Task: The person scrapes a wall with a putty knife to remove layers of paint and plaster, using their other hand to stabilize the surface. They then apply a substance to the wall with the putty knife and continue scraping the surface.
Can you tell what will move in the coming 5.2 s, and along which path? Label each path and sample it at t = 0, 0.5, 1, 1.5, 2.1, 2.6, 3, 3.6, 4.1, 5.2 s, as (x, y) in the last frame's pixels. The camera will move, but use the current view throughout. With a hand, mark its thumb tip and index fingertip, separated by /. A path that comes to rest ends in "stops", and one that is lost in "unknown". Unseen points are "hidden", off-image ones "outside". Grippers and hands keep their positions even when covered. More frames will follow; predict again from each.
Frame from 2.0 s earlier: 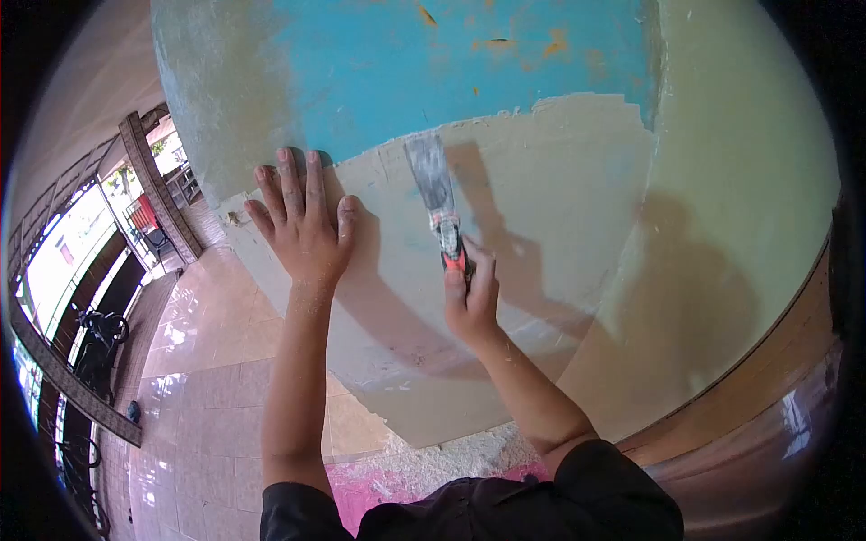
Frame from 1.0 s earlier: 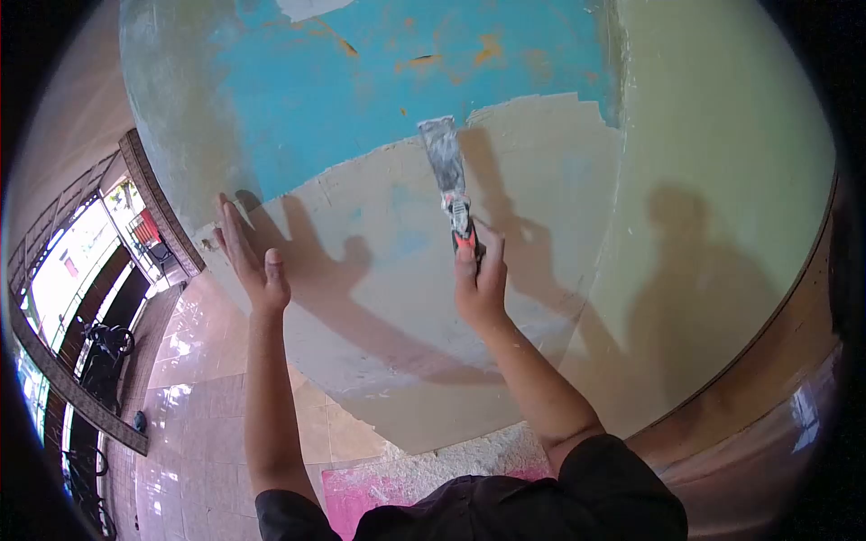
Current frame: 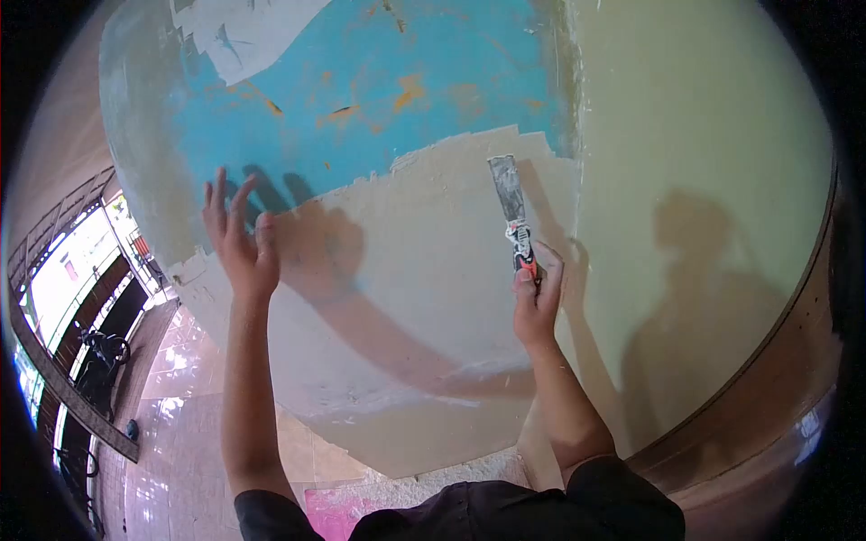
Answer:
putty knife with orange and black handle: (516, 223) (540, 215) (539, 213) (538, 206) (536, 210) (532, 199) (536, 190) (520, 203) (514, 178) (501, 205)
left hand: (255, 211)/(239, 179) (325, 133)/(313, 89) (325, 126)/(317, 84) unknown
right hand: (522, 269)/(532, 245) (548, 259)/(552, 234) (549, 251)/(554, 230) (547, 247)/(552, 226) (548, 253)/(549, 233) (542, 240)/(547, 219) (550, 231)/(550, 212) (531, 247)/(533, 227) (525, 224)/(527, 204) (513, 248)/(515, 224)

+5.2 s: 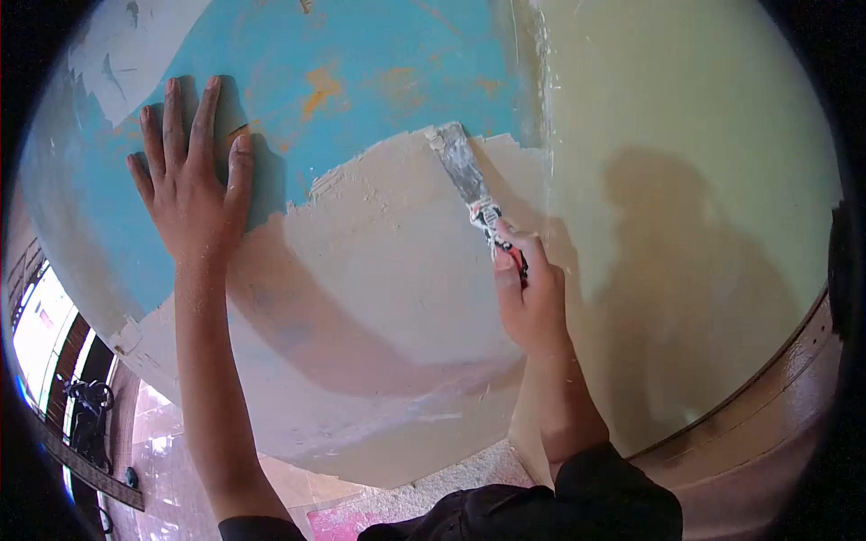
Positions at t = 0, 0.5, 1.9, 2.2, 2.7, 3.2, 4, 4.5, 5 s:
putty knife with orange and black handle: (480, 203) (482, 207) (458, 217) (454, 224) (455, 226) (456, 228) (446, 185) (461, 215) (443, 257)
right hand: (502, 256)/(500, 224) (507, 262)/(503, 232) (484, 272)/(482, 239) (479, 277)/(479, 244) (479, 283)/(479, 245) (486, 285)/(483, 251) (474, 253)/(480, 202) (480, 279)/(490, 234) (455, 318)/(463, 281)

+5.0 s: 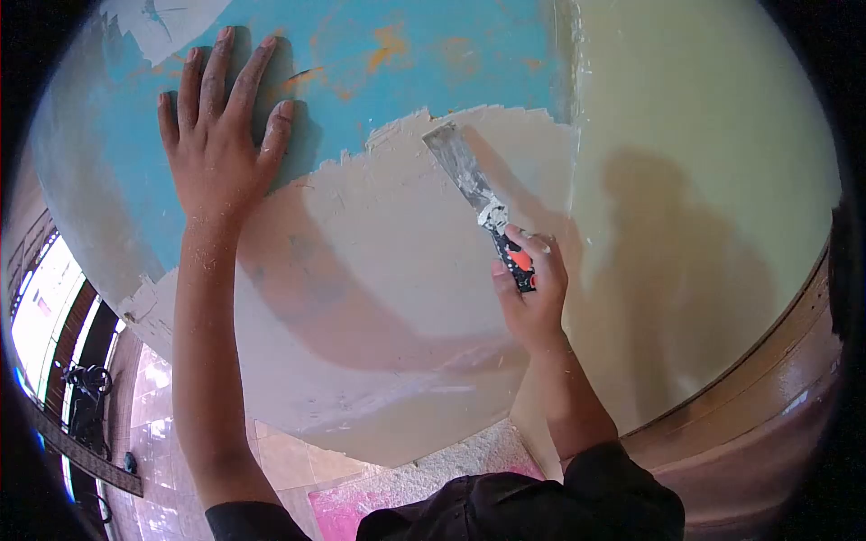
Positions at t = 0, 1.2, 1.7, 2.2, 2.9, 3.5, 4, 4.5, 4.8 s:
putty knife with orange and black handle: (487, 207) (462, 202) (420, 166) (484, 175) (470, 188) (492, 139) (507, 159) (524, 151) (550, 163)
right hand: (495, 264)/(507, 226) (479, 257)/(486, 219) (438, 232)/(439, 185) (495, 227)/(481, 204) (477, 241)/(490, 206) (506, 190)/(517, 152) (524, 203)/(533, 171) (537, 200)/(548, 164) (563, 208)/(568, 185)

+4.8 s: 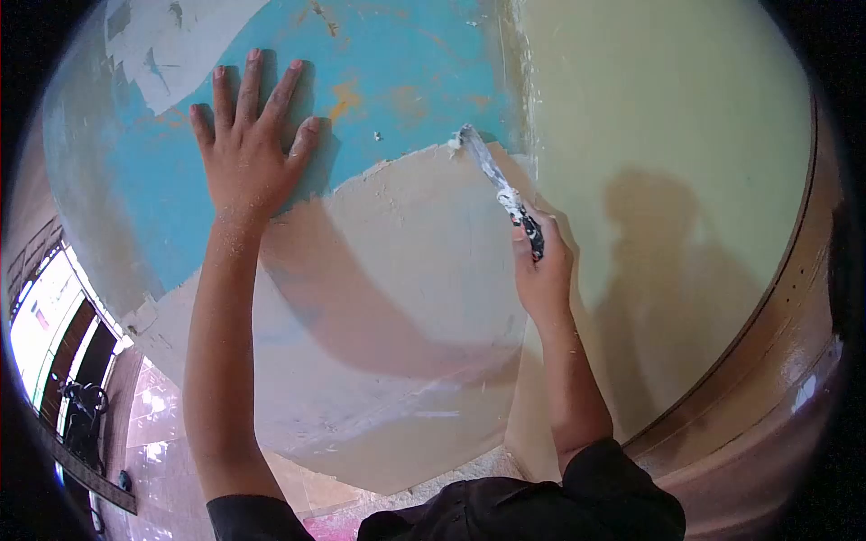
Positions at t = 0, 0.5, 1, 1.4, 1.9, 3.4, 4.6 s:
putty knife with orange and black handle: (503, 191) (543, 228) (500, 184) (517, 204) (498, 165) (510, 193) (511, 181)
right hand: (517, 232)/(523, 210) (555, 266)/(560, 243) (515, 237)/(522, 205) (544, 242)/(527, 218) (500, 210)/(508, 178) (533, 233)/(532, 206) (539, 222)/(533, 187)

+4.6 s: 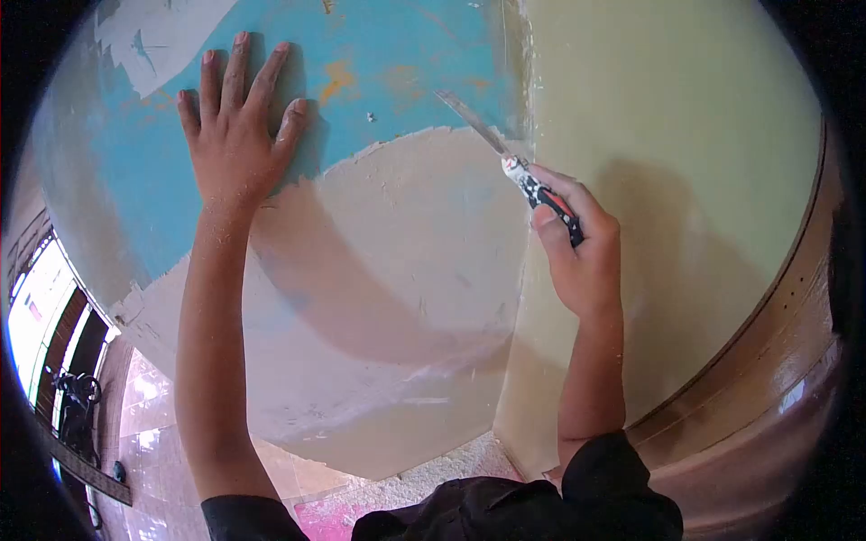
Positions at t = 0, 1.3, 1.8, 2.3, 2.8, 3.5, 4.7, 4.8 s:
putty knife with orange and black handle: (513, 166) (534, 208) (530, 214) (532, 178) (526, 200) (515, 171) (504, 196) (507, 163)
right hand: (541, 211)/(535, 175) (538, 253)/(545, 221) (528, 253)/(538, 230) (529, 218)/(540, 194) (525, 240)/(534, 217) (516, 216)/(524, 188) (507, 240)/(516, 215) (513, 204)/(520, 175)

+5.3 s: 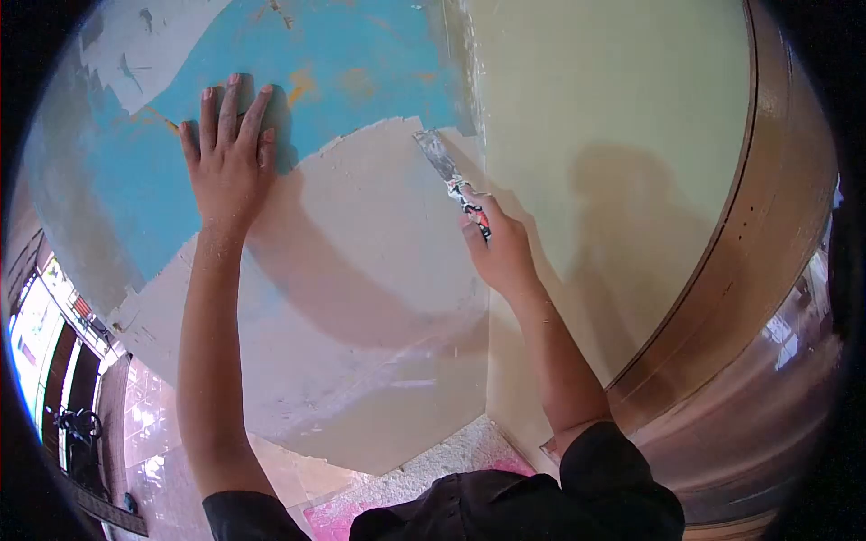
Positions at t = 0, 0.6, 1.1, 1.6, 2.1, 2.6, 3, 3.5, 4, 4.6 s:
putty knife with orange and black handle: (455, 183) (456, 181) (451, 168) (442, 169) (435, 188) (427, 197) (402, 154) (418, 207) (383, 145) (367, 157)
left hand: (261, 129)/(266, 87) (251, 140)/(260, 97) (254, 139)/(261, 95) (255, 137)/(261, 96) (256, 137)/(261, 96) (226, 148)/(239, 109) (219, 143)/(222, 106) stops
right hand: (464, 222)/(467, 196) (464, 218)/(468, 191) (462, 209)/(464, 183) (452, 207)/(455, 181) (440, 228)/(445, 200) (437, 235)/(439, 204) (414, 194)/(414, 165) (427, 247)/(429, 220) (395, 188)/(395, 152) (383, 203)/(382, 170)

